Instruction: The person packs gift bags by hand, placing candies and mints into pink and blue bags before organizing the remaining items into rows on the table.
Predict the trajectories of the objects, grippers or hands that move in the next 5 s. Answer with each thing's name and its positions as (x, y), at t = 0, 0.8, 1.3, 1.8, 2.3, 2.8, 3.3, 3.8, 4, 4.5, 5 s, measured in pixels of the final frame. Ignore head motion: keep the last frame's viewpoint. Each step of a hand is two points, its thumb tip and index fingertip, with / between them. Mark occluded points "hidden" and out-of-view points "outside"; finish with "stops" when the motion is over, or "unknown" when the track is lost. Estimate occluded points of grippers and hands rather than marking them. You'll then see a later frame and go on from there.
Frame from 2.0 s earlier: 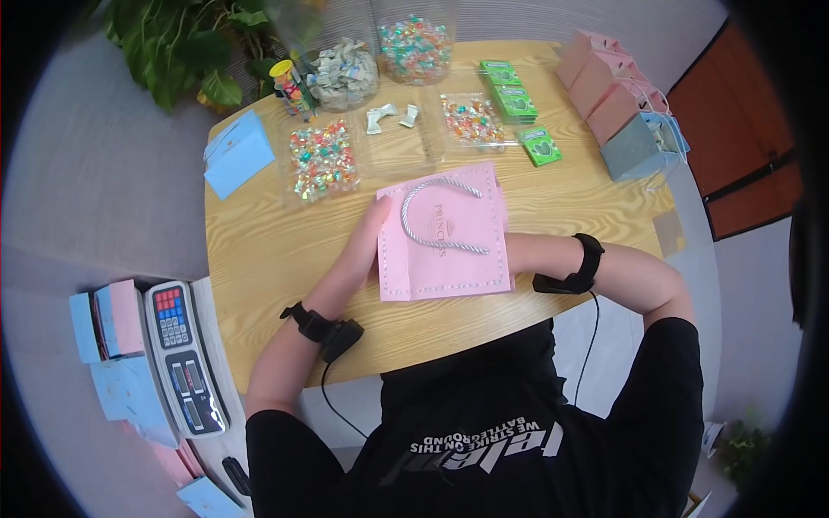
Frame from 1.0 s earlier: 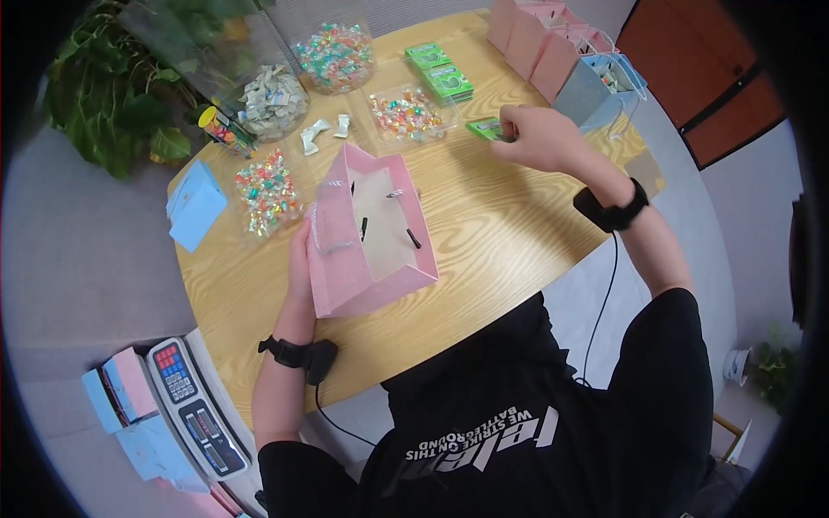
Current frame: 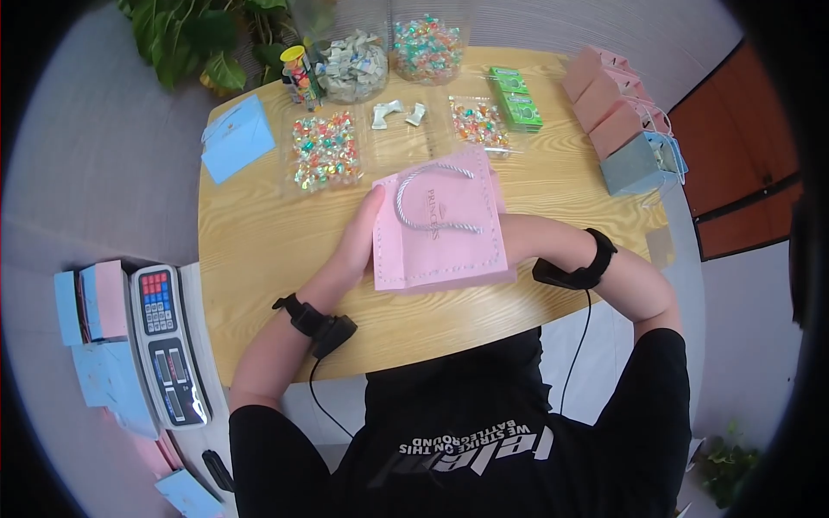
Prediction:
pink paper gift bag: (440, 220) (439, 222) (437, 221) (433, 222) (419, 226) (426, 234) (429, 232) (428, 230) stops
green mint box: (521, 110) (521, 110) (526, 113) (558, 124) (474, 235) hidden hidden hidden hidden hidden hidden
green mint box: hidden hidden hidden (545, 135) (545, 135) (545, 135) (545, 135) (545, 135) (545, 135) (541, 139) (499, 188)
right hand: (447, 220)/(418, 215) (526, 152)/(512, 154) (527, 139)/(520, 116) (576, 141)/(573, 125) (495, 242)/(486, 231) (432, 297)/(405, 288) (448, 301)/(401, 288) (499, 227)/(486, 226) (564, 127)/(557, 121) (554, 154)/(547, 131) (535, 199)/(526, 181)

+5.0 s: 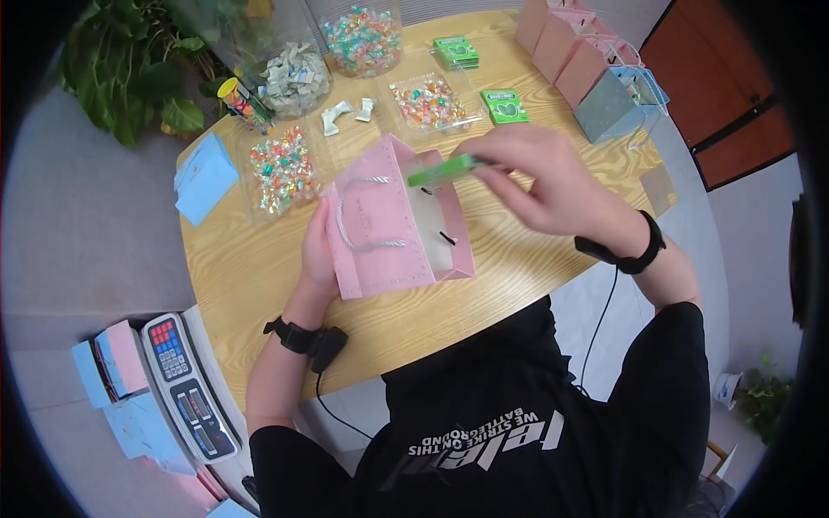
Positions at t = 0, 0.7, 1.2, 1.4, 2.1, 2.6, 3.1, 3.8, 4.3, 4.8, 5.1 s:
right hand: (483, 172)/(466, 156) (416, 289)/(388, 279) (414, 299)/(399, 286) (403, 290)/(361, 265) (508, 118)/(496, 91) (528, 102)/(526, 87) (427, 245)/(420, 232) (414, 293)/(380, 279) (480, 120)/(460, 125) (467, 69)/(438, 40) (464, 72)/(436, 46)

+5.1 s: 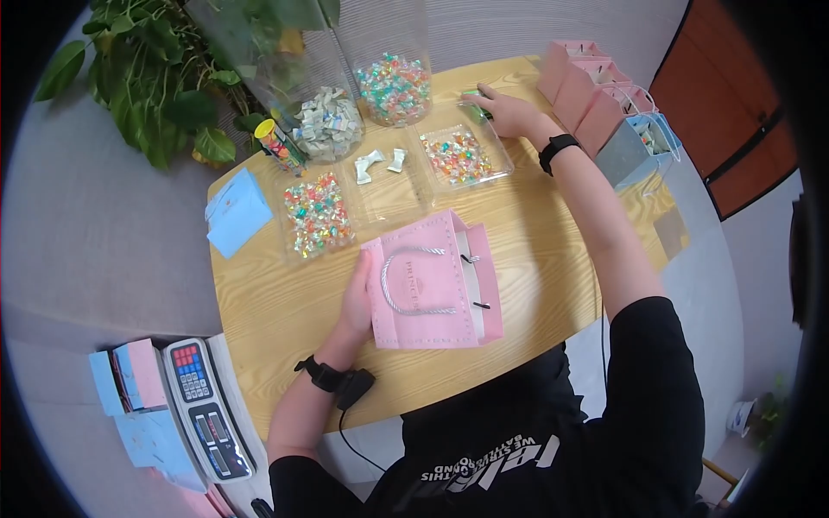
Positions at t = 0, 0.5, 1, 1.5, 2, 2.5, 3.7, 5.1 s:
green mint box: (477, 107) (527, 146) (496, 241) hidden hidden hidden hidden hidden
green mint box: hidden hidden (527, 156) (527, 156) (527, 156) (527, 150) (473, 254) hidden
right hand: (490, 123)/(463, 96) (547, 168)/(522, 143) (523, 250)/(503, 233) (441, 342)/(407, 328) (426, 332)/(394, 317) (533, 148)/(520, 134) (499, 258)/(468, 241) (439, 330)/(417, 313)

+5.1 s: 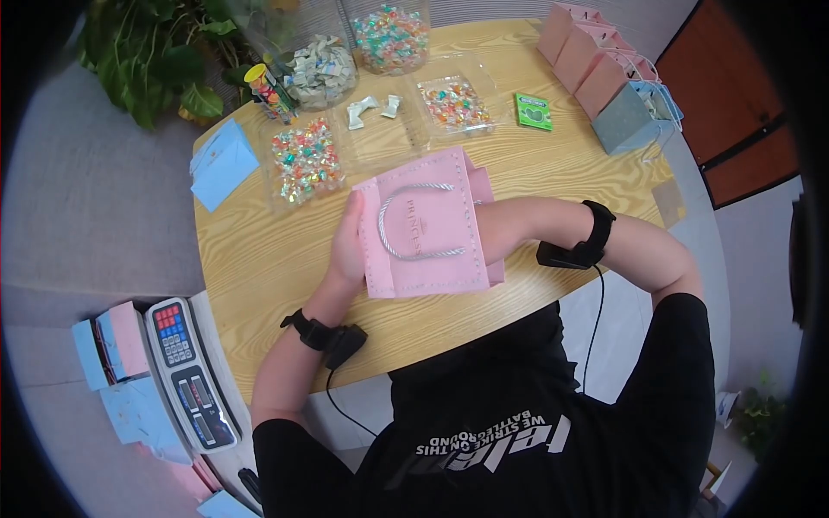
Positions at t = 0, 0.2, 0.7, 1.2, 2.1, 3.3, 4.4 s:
pink paper gift bag: (425, 225) (426, 223) (434, 242) (430, 244) (395, 219) (387, 223) (394, 213)
left hand: (354, 190)/(397, 184) (357, 187)/(399, 182) (371, 197)/(396, 193) (366, 193)/(395, 187) (342, 184)/(374, 173) (332, 191)/(363, 175) (331, 192)/(369, 180)
right hand: (435, 276)/(411, 259) (435, 253)/(410, 240) (453, 277)/(431, 262) (444, 283)/(415, 262) (395, 222)/(383, 208) (390, 199)/(384, 199) (528, 136)/(522, 106)

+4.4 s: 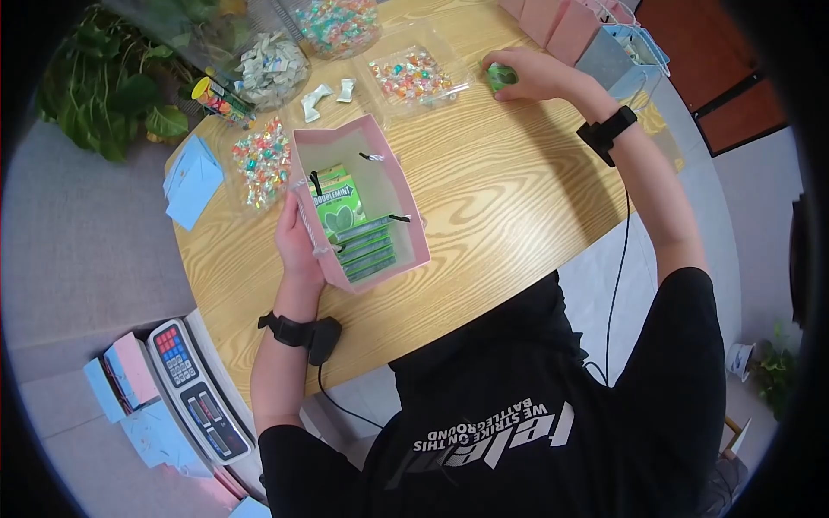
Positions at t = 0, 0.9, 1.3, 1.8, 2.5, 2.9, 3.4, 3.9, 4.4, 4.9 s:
pink paper gift bag: (359, 203) (359, 216) (360, 215) (361, 213) (358, 211) (355, 222) (354, 219) (343, 207) (350, 218) (358, 213)
green mint box: (500, 76) (343, 216) hidden hidden hidden hidden hidden (333, 195) (322, 195) (354, 226)
right hand: (497, 97)/(487, 66) (343, 206)/(338, 186) (361, 212)/(360, 211) (341, 225)/(343, 207) (337, 228)/(335, 195) (330, 224)/(334, 197) (338, 221)/(345, 201) (374, 256)/(387, 248) (368, 237)/(369, 228) (361, 198)/(361, 195)

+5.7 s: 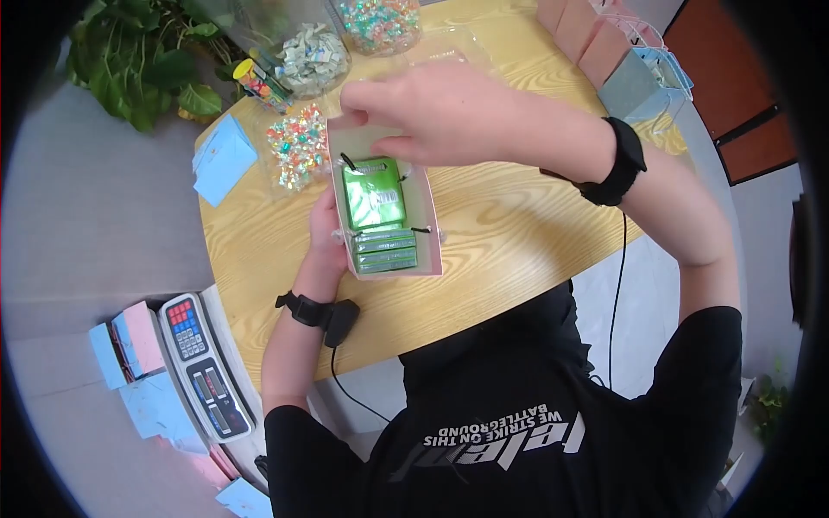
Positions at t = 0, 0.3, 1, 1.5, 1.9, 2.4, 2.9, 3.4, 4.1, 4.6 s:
pink paper gift bag: (383, 201) (411, 210) (446, 195) (458, 196) (450, 211) (433, 214) (558, 187) (601, 84) (545, 25) (531, 30)
green mint box: (374, 194) (425, 201) (454, 186) (454, 186) hidden hidden hidden hidden hidden hidden
left hand: (339, 175)/(381, 166) (379, 190)/(407, 184) (433, 260)/(432, 146) (416, 240)/(437, 150) (448, 219)/(367, 92) (401, 179)/(402, 131) (517, 211)/(497, 109) (582, 98)/(573, 87) (528, 17)/(525, 13) (518, 5)/outside
right hand: (376, 127)/(355, 115) (446, 137)/(427, 119) (433, 116)/(450, 113) (416, 159)/(410, 169) (473, 258)/(446, 214) (436, 244)/(425, 161) (560, 77)/(525, 58) (614, 5)/outside outside (551, 3)/outside

